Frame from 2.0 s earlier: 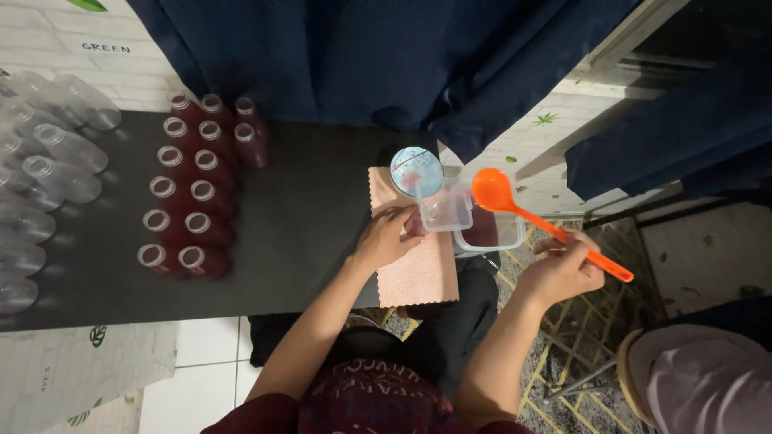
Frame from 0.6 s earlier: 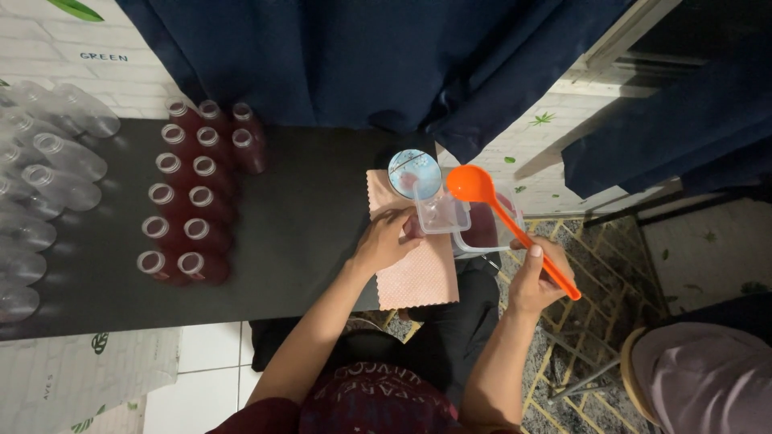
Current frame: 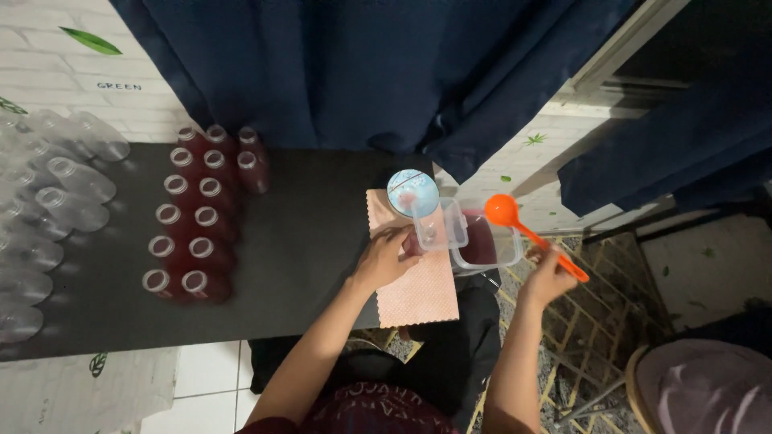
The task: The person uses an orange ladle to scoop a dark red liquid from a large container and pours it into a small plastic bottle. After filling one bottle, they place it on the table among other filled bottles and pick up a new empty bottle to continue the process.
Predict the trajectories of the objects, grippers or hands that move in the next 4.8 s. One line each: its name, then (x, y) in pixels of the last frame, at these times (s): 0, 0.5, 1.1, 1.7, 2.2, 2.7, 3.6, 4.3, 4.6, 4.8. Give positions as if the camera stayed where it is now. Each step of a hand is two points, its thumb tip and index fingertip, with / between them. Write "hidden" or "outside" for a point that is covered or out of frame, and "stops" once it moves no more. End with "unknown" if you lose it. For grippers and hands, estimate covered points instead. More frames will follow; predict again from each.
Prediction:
orange plastic ladle: (531, 235) (489, 225) (479, 227) (479, 231) (490, 228) (490, 225) (505, 241) (544, 247) (553, 246) (552, 245)
right hand: (553, 244)/(547, 245) (481, 225)/(483, 225) (471, 233)/(478, 235) (465, 232)/(470, 235) (485, 229)/(489, 236) (508, 226)/(507, 230) (524, 251)/(517, 247) (563, 258)/(560, 262) (577, 257)/(572, 258) (576, 258)/(571, 255)

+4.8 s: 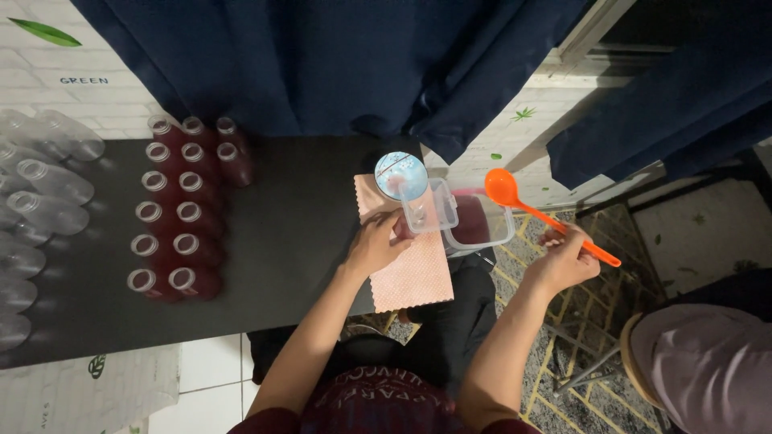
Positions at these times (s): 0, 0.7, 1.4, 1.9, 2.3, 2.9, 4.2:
orange plastic ladle: (544, 218) (494, 207) (491, 207) (524, 204) (494, 207) (471, 209) (484, 209)
right hand: (568, 229)/(563, 227) (523, 214)/(516, 213) (524, 225)/(520, 219) (552, 220)/(545, 220) (513, 208)/(512, 209) (464, 209)/(471, 216) (499, 209)/(492, 214)

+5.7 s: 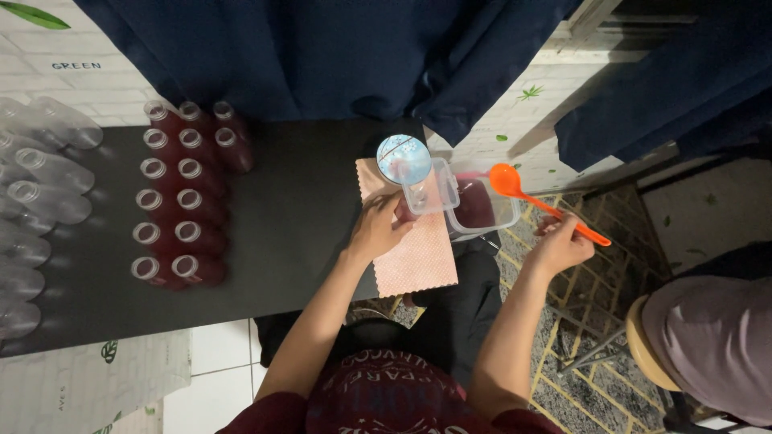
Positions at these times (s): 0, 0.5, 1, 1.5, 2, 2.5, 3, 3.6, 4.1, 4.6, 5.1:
orange plastic ladle: (543, 206) (553, 198) (510, 194) (498, 187) (489, 196) (544, 195) (497, 190) (480, 195) (486, 194) (478, 197) (487, 193)
right hand: (563, 217)/(559, 216) (579, 209)/(574, 206) (541, 201)/(534, 199) (529, 201)/(524, 197) (520, 216)/(516, 209) (570, 212)/(564, 210) (509, 192)/(510, 198) (471, 198)/(480, 202) (480, 197)/(485, 201) (466, 201)/(472, 204) (486, 197)/(491, 202)

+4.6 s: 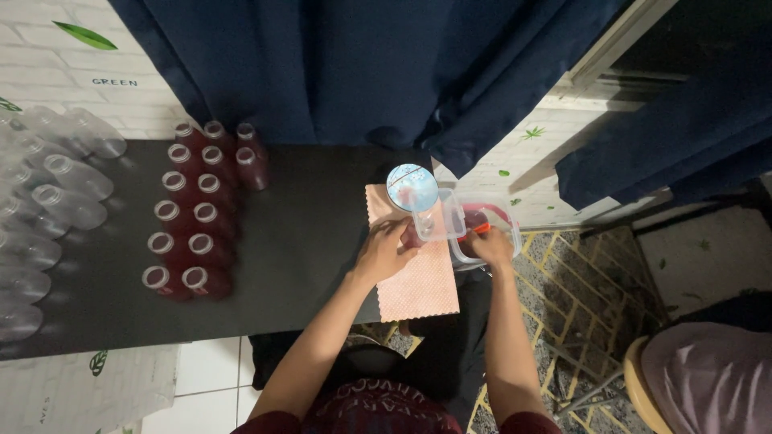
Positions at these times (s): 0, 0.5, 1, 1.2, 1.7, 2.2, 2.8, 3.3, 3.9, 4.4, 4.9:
orange plastic ladle: (478, 229) (486, 226) (492, 227) (493, 228) (505, 243) (536, 239) (542, 228) (499, 229) (488, 226) (503, 230) (513, 231)
right hand: (466, 233)/(472, 236) (486, 230)/(490, 236) (502, 228)/(496, 236) (507, 235)/(496, 240) (522, 252)/(514, 252) (557, 247)/(551, 249) (571, 238)/(561, 237) (528, 237)/(520, 236) (520, 241)/(513, 235) (535, 249)/(526, 245) (535, 231)/(526, 237)

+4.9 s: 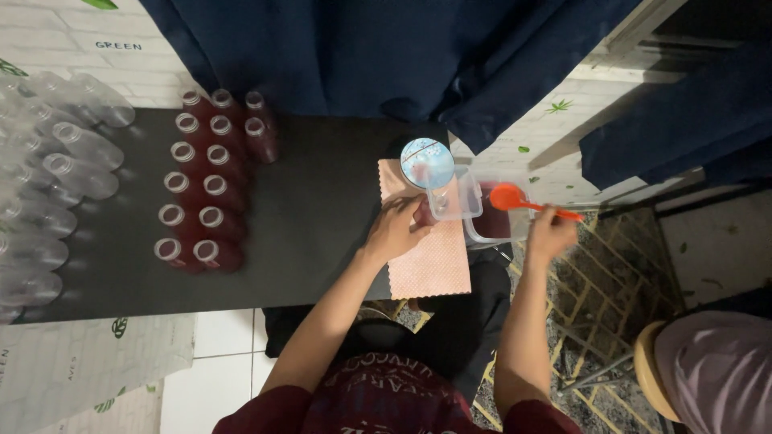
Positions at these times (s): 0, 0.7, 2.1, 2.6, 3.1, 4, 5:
orange plastic ladle: (531, 206) (496, 215) (516, 205) (520, 216) (534, 219) (563, 215) (515, 207)
right hand: (554, 206)/(544, 213) (491, 213)/(497, 215) (532, 210)/(526, 211) (539, 226)/(532, 226) (553, 229)/(550, 230) (591, 229)/(584, 227) (546, 222)/(538, 216)

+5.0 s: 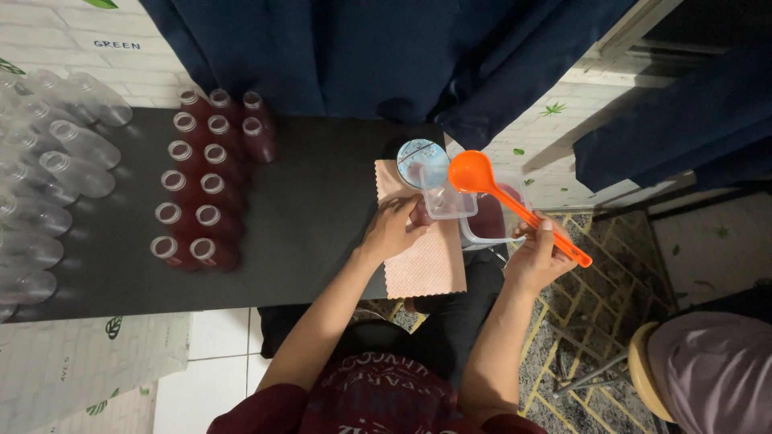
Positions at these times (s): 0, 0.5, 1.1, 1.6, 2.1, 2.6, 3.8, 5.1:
orange plastic ladle: (514, 206) (516, 206) (513, 200) (563, 207) (499, 197) (487, 203) (507, 202) (542, 218)
right hand: (544, 221)/(537, 215) (546, 227)/(543, 219) (543, 225)/(539, 215) (582, 216)/(578, 216) (508, 198)/(514, 203) (482, 209)/(482, 212) (523, 205)/(513, 211) (563, 229)/(560, 231)

